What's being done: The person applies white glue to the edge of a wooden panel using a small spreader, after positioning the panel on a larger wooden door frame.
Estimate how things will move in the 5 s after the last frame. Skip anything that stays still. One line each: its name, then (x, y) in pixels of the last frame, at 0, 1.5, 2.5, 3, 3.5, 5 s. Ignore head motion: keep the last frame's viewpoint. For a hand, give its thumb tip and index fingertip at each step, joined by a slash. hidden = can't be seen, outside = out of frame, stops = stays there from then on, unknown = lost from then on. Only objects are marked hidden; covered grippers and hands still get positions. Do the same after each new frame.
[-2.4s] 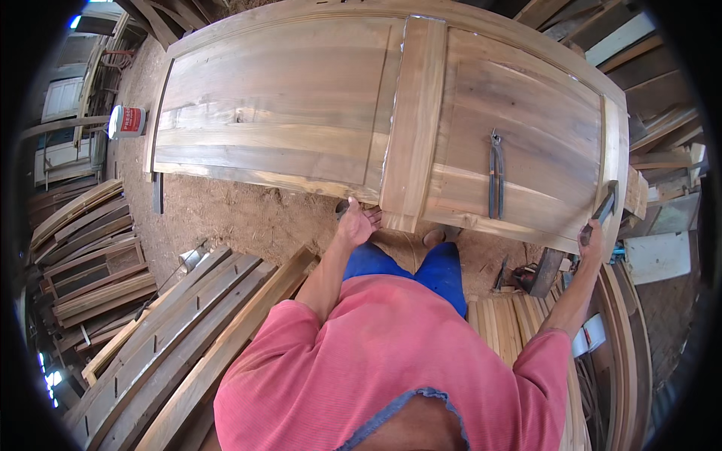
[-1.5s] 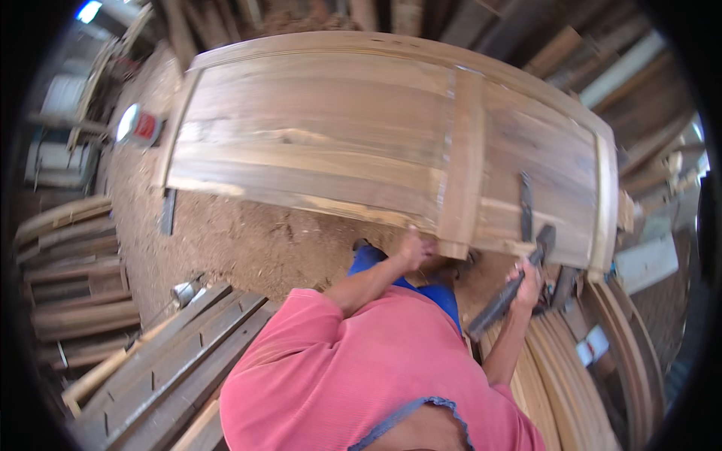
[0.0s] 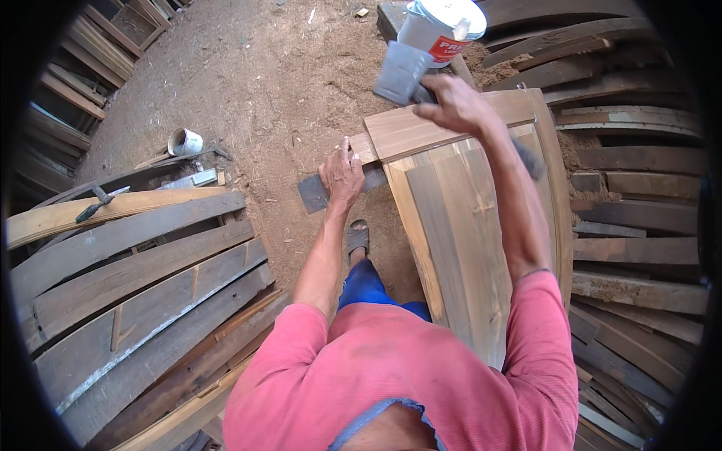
heavy dark hammer: (451, 109) (435, 401) (421, 395) (417, 394) (410, 419) outside
left hand: (355, 158)/(345, 141) (452, 253)/(435, 270) (416, 256)/(413, 266) (419, 253)/(406, 258) (414, 263)/(397, 258) (443, 405)/(442, 402)
right hand: (423, 107)/(428, 96) (452, 389)/(448, 390) (436, 407)/(428, 404) (432, 403)/(421, 401) (427, 423)/(424, 421) outside

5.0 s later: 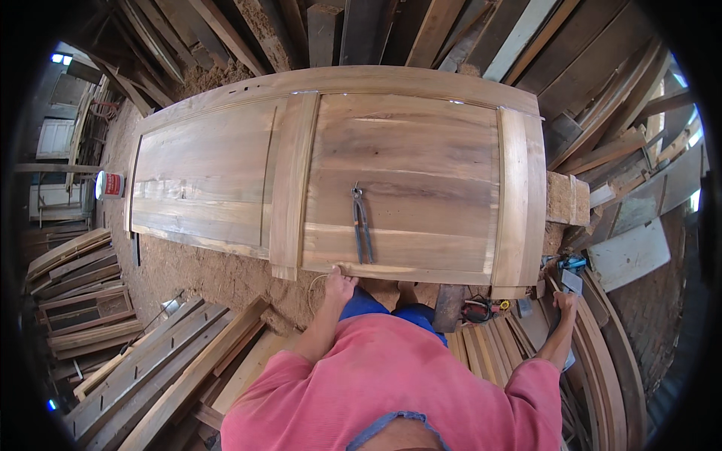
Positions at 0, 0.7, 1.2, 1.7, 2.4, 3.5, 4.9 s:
heavy dark hammer: (564, 307) (545, 289) (536, 272) (395, 181) (326, 150) (356, 57) (331, 56)
left hand: (335, 263)/(342, 262) (327, 262)/(337, 259) (300, 277)/(303, 285) (316, 189)/(291, 173) (317, 176)/(297, 156) (318, 177)/(300, 158) (284, 113)/(275, 101)
right hand: (557, 295)/(559, 298) (541, 287)/(543, 290) (533, 255)/(534, 259) (388, 157)/(390, 158) (321, 129)/(324, 131) (344, 61)/(343, 56) (308, 61)/(321, 63)

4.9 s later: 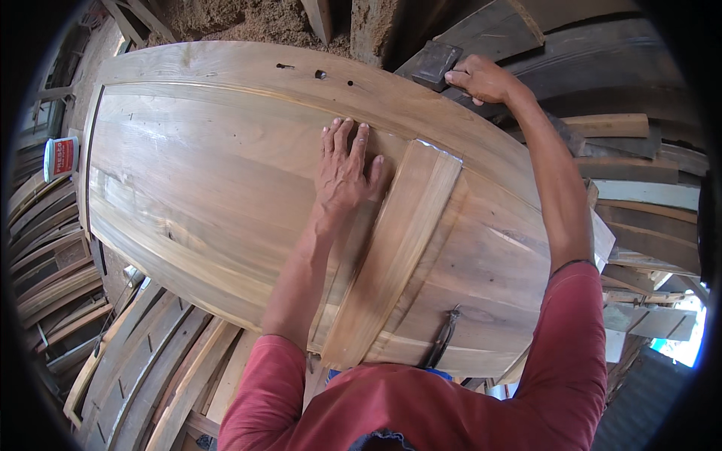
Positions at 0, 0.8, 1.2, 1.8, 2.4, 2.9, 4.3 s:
heavy dark hammer: (491, 96) (538, 114) (537, 118) (487, 372) (501, 387) (521, 353) (339, 315)
metal pincers: (443, 338) (443, 338) (443, 338) (443, 338) (443, 338) (442, 337) (248, 339)
left hand: (377, 156)/(364, 124) (379, 157)/(366, 124) (376, 157)/(363, 123) (390, 189)/(380, 154) (452, 286)/(450, 259) (437, 328)/(420, 315) (271, 297)/(278, 300)
right hand: (448, 75)/(463, 88) (493, 91)/(511, 101) (494, 103)/(508, 110) (493, 338)/(487, 341) (518, 374)/(512, 374) (531, 333)/(536, 333) (340, 290)/(348, 267)

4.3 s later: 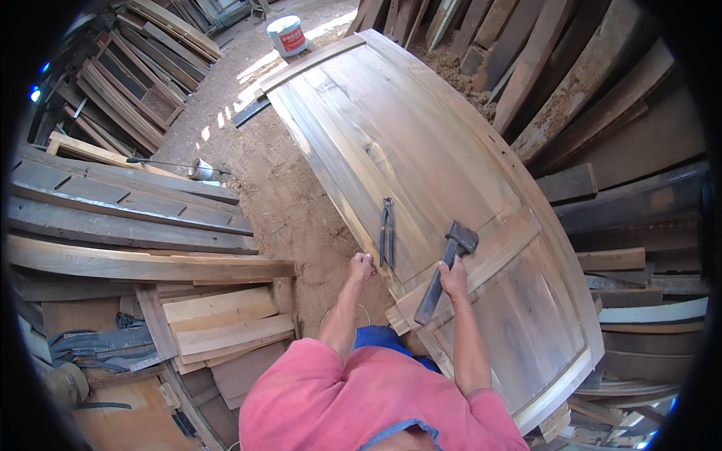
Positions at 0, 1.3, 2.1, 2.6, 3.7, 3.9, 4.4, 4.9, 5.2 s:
small square wooden panel: (513, 327) (504, 335) (495, 346) (493, 349) (497, 342) (493, 346) (495, 347) (496, 342) (493, 341)
left hand: (369, 251)/(372, 257) (378, 311)/(370, 319) (412, 348)/(412, 346) (407, 350)/(408, 346) (398, 332)/(398, 332) (394, 331)/(394, 329) (392, 332)/(392, 330) (393, 349)/(394, 346) (388, 352)/(386, 347)
right hand: (445, 262)/(455, 254) (461, 403)/(454, 394) (452, 406)/(452, 402) (451, 411)/(451, 405) (450, 404)/(442, 401) (448, 403)/(445, 401) (438, 405)/(431, 407) (559, 320)/(566, 315) (552, 313)/(553, 313)

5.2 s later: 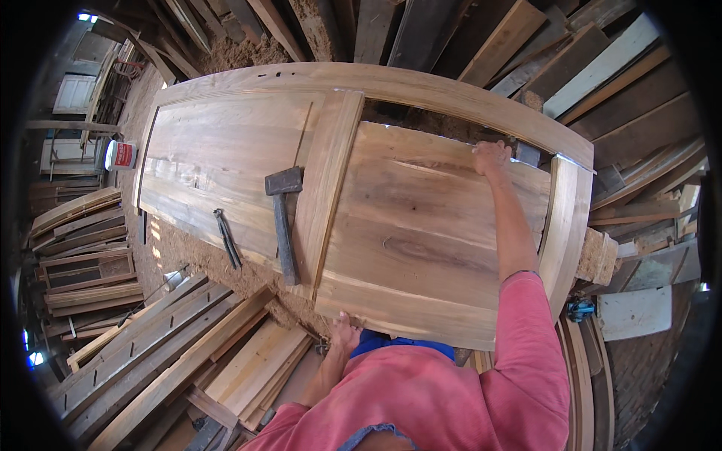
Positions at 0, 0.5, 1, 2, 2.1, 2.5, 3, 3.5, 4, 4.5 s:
small square wooden panel: (429, 235) (428, 261) (416, 284) (432, 226) (432, 220) (432, 198) (432, 198) (434, 191) (450, 175) (437, 165)
left hand: (342, 312)/(342, 308) (334, 324)/(334, 319) (333, 336)/(333, 330) (341, 291)/(344, 286) (342, 288)/(345, 283) (346, 267)/(350, 265) (347, 266)/(351, 267) (350, 260)/(354, 260) (359, 225)/(366, 229) (374, 228)/(379, 235)
right hand: (477, 154)/(483, 152) (478, 178)/(480, 175) (482, 209)/(490, 203) (505, 140)/(512, 135) (502, 135)/(507, 130) (499, 123)/(503, 116) (496, 126)/(499, 119) (503, 122)/(508, 117) (499, 105)/(507, 89) (313, 191)/(317, 167)

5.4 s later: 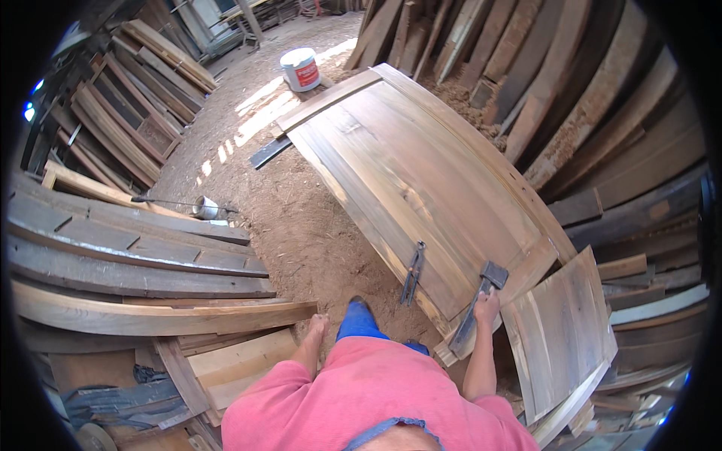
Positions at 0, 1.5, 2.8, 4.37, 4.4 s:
white glue bucket with red label: (300, 70) (300, 70) (309, 68) (481, 210) (484, 214)
small glue spreader: hidden (315, 70) (332, 81) (409, 412) (402, 417)
left hand: (331, 313)/(332, 320) (282, 144)/(279, 138) (299, 70)/(300, 70) (501, 163)/(495, 174) (500, 167)/(495, 176)
right hand: (483, 294)/(493, 288) (327, 129)/(335, 122) (323, 81)/(326, 82) (404, 411)/(402, 410) (397, 417)/(395, 415)

